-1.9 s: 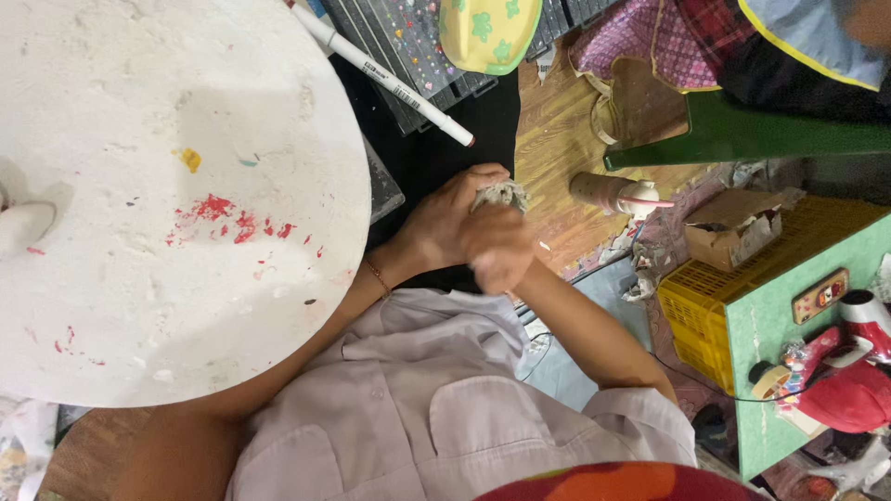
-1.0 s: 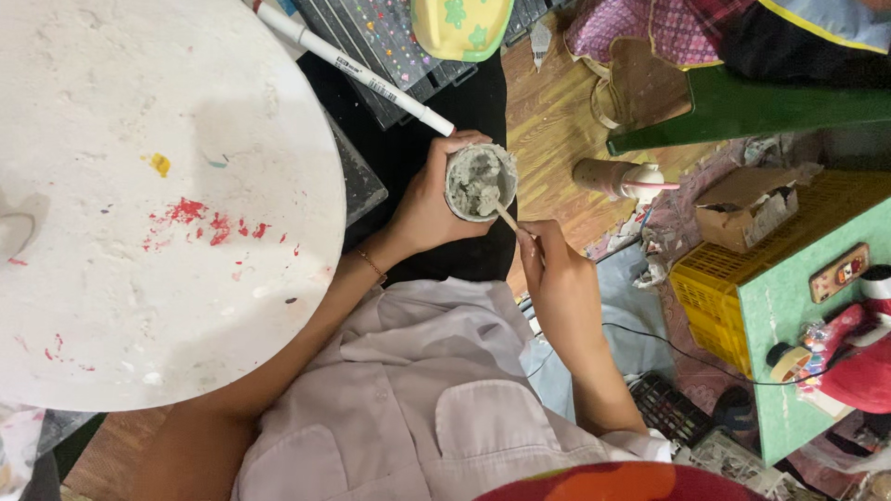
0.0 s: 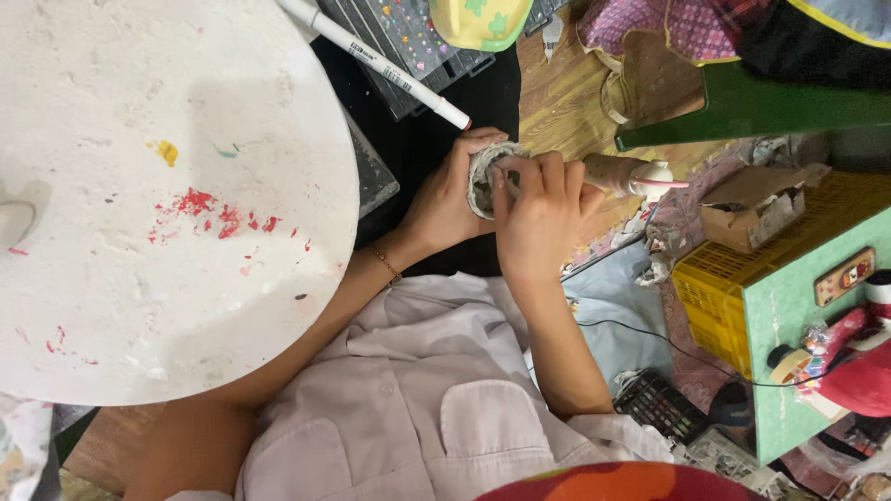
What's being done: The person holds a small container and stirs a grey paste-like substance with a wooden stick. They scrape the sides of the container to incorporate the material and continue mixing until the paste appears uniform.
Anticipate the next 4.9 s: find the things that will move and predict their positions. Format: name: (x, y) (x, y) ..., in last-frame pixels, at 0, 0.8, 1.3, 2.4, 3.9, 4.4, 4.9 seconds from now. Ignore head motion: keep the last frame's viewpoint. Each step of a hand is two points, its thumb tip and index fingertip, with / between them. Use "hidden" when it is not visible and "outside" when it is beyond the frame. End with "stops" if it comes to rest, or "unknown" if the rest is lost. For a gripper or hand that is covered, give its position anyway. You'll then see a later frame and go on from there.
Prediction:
small cup of grey paste: (490, 178) (488, 175) (498, 182) (552, 262) (273, 232) (280, 215) (268, 241)
wooden stirring stick: (511, 185) (507, 182) (522, 199) (636, 450) (394, 252) (400, 208) (389, 243)
left hand: (513, 209)/(492, 136) (509, 211)/(490, 135) (512, 216)/(488, 140) (599, 339)/(515, 174) (360, 275)/(173, 174) (359, 272)/(186, 158) (335, 298)/(171, 148)
right hand: (495, 175)/(508, 168) (488, 165)/(500, 161) (519, 208)/(523, 195) (540, 473)/(568, 475) (447, 272)/(431, 244) (448, 299)/(462, 274) (485, 238)/(450, 227)

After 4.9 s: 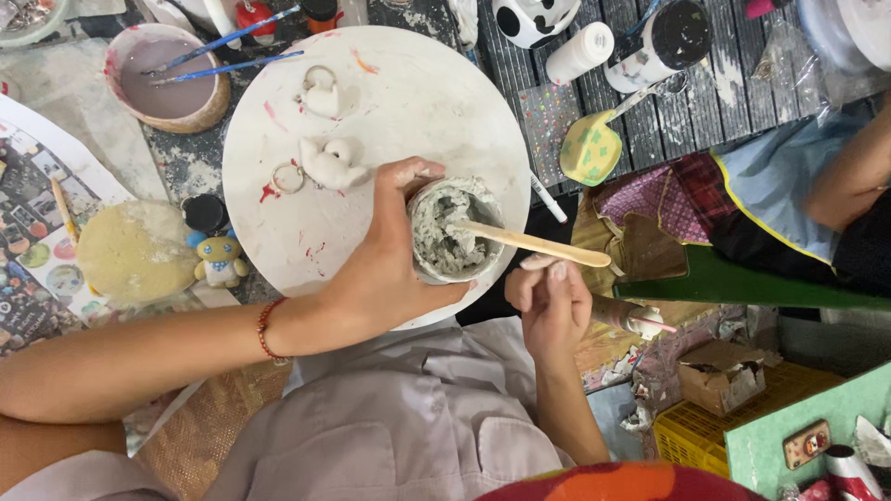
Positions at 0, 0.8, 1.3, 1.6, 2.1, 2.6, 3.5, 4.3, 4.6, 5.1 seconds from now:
small cup of grey paste: (455, 231) (460, 245) (455, 249) (456, 246) (458, 246) (448, 253) (459, 257) (458, 247) (460, 241) (458, 238)
wooden stirring stick: (533, 244) (544, 283) (530, 280) (508, 272) (494, 259) (474, 262) (497, 270) (509, 286) (496, 291) (532, 281)
left hand: (476, 278)/(432, 167) (466, 300)/(455, 184) (470, 301)/(448, 193) (468, 298)/(446, 192) (465, 298)/(459, 191) (442, 308)/(449, 198) (449, 308)/(449, 200) (462, 300)/(445, 188) (464, 291)/(442, 183) (465, 293)/(442, 182)
right hand: (559, 271)/(531, 263) (554, 285)/(567, 270) (553, 305)/(565, 282) (514, 297)/(527, 280) (510, 286)/(523, 271) (515, 296)/(492, 271) (574, 310)/(531, 265) (517, 281)/(530, 294) (507, 279)/(515, 303) (547, 292)/(549, 286)

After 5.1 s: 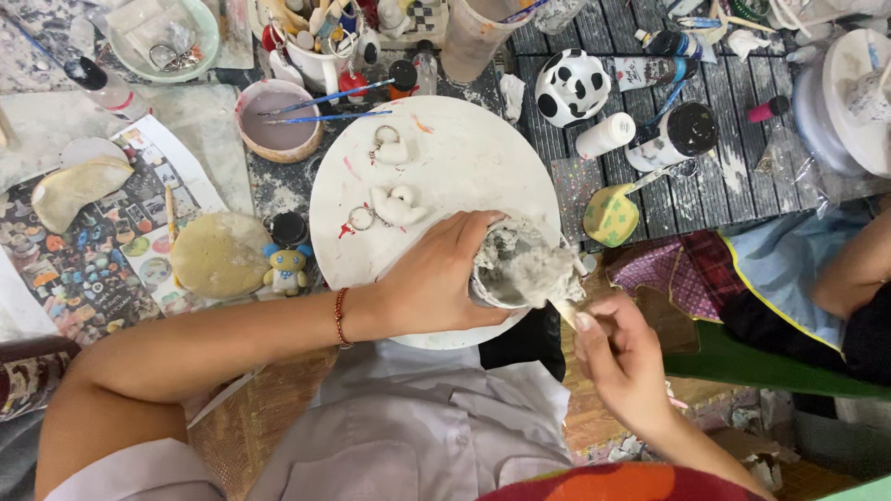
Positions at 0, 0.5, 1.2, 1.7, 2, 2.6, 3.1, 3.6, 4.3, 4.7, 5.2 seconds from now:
wooden stirring stick: (568, 313) (548, 291) (561, 318) (593, 345) (530, 358) (557, 305) (595, 319) (594, 321) (553, 284) (576, 268) (642, 270)
left hand: (513, 312)/(504, 215) (502, 317)/(502, 224) (502, 317)/(507, 226) (508, 314)/(496, 225) (498, 309)/(498, 223) (494, 313)/(506, 223) (498, 315)/(507, 226) (493, 315)/(505, 224) (489, 316)/(506, 225) (501, 322)/(510, 223) (494, 323)/(512, 225)
right hand: (582, 324)/(584, 318) (553, 308)/(563, 312) (593, 358)/(586, 349) (602, 373)/(623, 372) (548, 386)/(562, 376) (578, 313)/(583, 305) (628, 330)/(633, 326) (617, 334)/(618, 324) (562, 288)/(572, 280) (589, 268)/(604, 266) (664, 273)/(677, 265)

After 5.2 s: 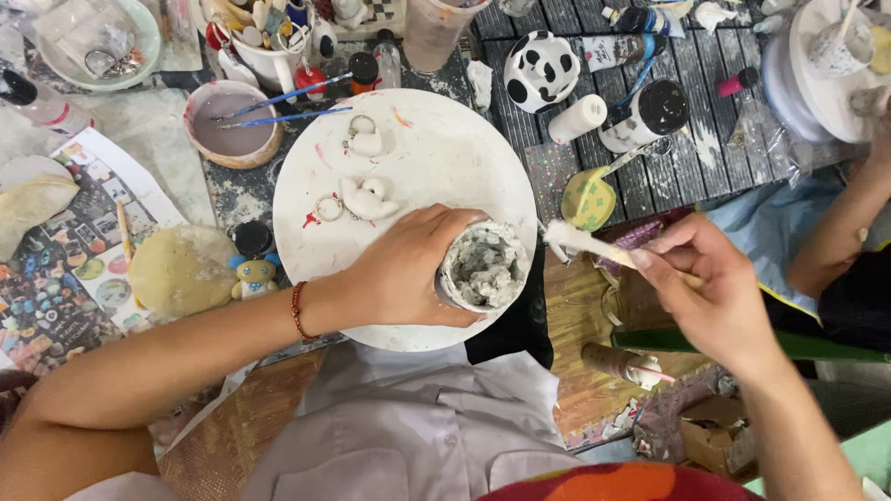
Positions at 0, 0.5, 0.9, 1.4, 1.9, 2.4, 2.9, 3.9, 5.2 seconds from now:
small cup of grey paste: (483, 267) (486, 286) (486, 289) (485, 281) (486, 272) (490, 268) (485, 271) stops
wooden stirring stick: (621, 256) (596, 256) (589, 265) (603, 294) (550, 275) (542, 283) (598, 298) (559, 320) (552, 335)
left hand: (475, 321)/(486, 220) (465, 330)/(501, 245) (468, 331)/(503, 246) (470, 328)/(500, 237) (478, 319)/(489, 224) (486, 317)/(485, 222) (485, 320)/(485, 228) stops
right hand: (643, 258)/(655, 249) (606, 271)/(609, 251) (619, 282)/(620, 264) (633, 314)/(631, 293) (593, 321)/(560, 293) (575, 343)/(555, 308) (629, 312)/(625, 286) (575, 345)/(580, 338) (568, 359)/(582, 357)

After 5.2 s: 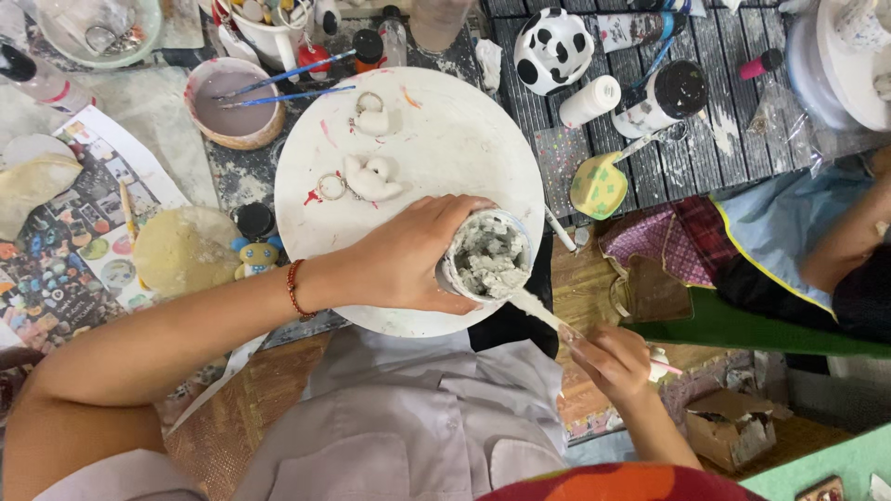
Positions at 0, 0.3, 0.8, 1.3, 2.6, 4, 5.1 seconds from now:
wooden stirring stick: (554, 321) (565, 303) (578, 303) (571, 301) (531, 239) (572, 273) (587, 324)
right hand: (570, 346)/(584, 344) (572, 318)/(578, 314) (605, 323)/(612, 326) (602, 324)/(601, 297) (549, 240)/(565, 230) (600, 296)/(611, 285) (630, 363)/(628, 335)

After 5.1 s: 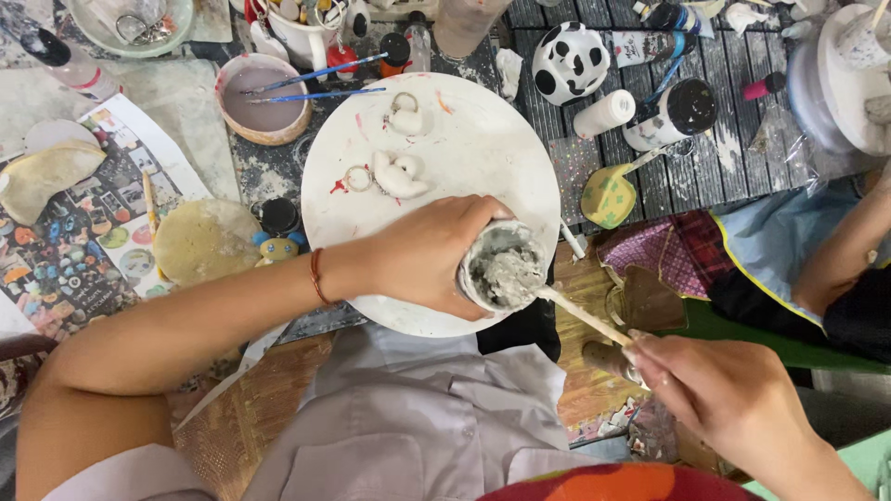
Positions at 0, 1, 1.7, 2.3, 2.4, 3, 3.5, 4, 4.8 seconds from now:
wooden stirring stick: (601, 327) (522, 322) (578, 318) (539, 288) (544, 287) (583, 316) (614, 311) (594, 320) (574, 315)
right hand: (643, 367)/(643, 339) (537, 338)/(544, 342) (595, 326)/(594, 326) (568, 324)/(563, 321) (576, 321)/(570, 320) (614, 352)/(609, 344) (632, 333)/(644, 327) (611, 342)/(625, 335) (584, 334)/(592, 334)

